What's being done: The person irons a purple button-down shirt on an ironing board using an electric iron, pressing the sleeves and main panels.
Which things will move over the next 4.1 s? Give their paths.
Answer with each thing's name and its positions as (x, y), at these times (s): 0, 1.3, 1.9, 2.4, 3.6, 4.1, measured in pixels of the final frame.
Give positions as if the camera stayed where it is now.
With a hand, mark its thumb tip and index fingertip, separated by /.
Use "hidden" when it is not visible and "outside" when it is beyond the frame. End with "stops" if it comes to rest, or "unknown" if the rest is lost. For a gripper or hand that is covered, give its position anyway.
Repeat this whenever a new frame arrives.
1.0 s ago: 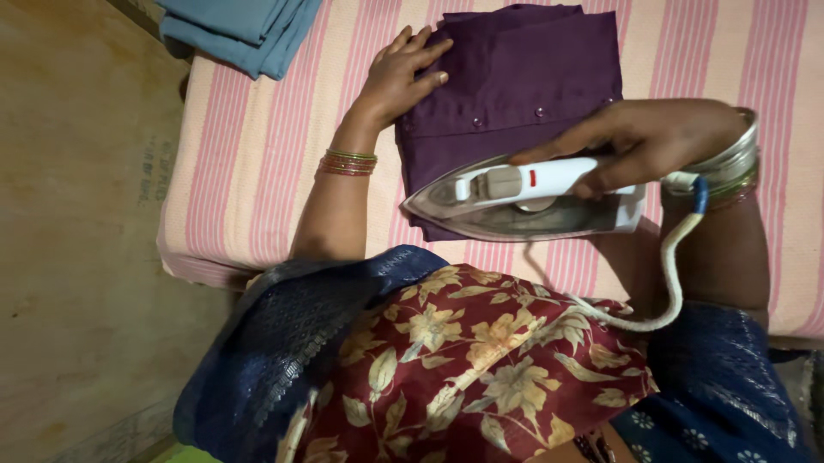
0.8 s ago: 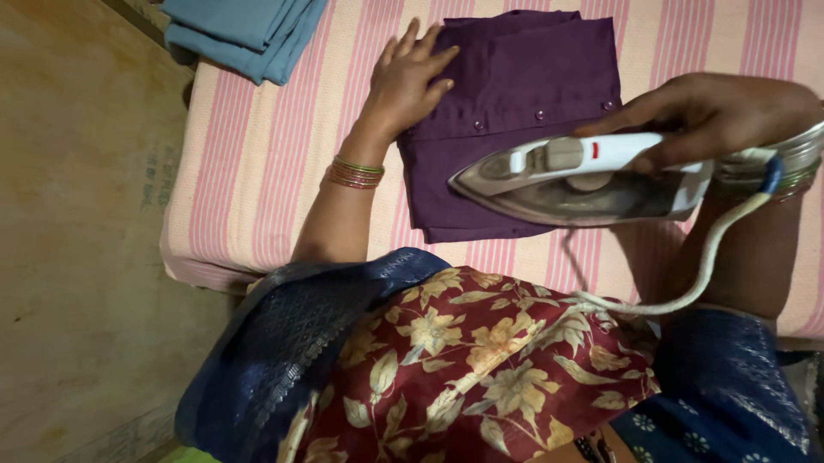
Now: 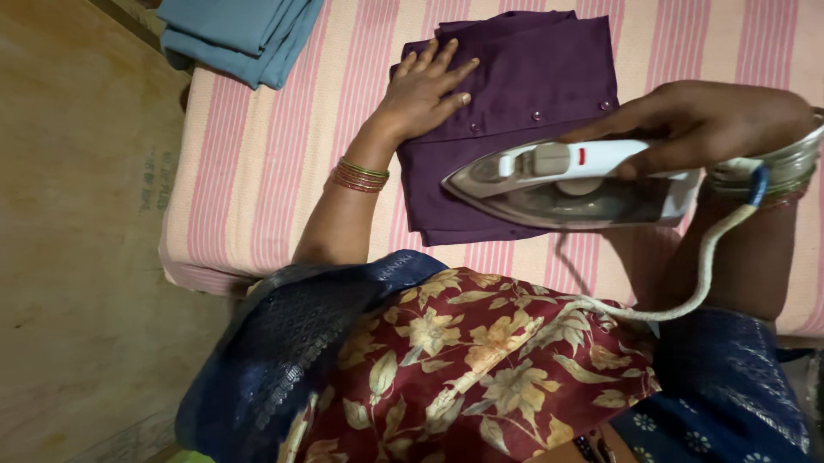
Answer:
white and grey electric iron: (575, 183) (519, 205) (528, 195) (564, 186) (581, 174) (594, 112)
left hand: (467, 98)/(475, 61) (462, 99)/(470, 63) (459, 96)/(465, 63) (454, 94)/(462, 63) (453, 97)/(460, 63) (467, 118)/(460, 61)
right hand: (625, 175)/(571, 150) (560, 208)/(507, 167) (569, 219)/(510, 171) (603, 193)/(545, 146) (647, 178)/(593, 138) (630, 122)/(612, 60)

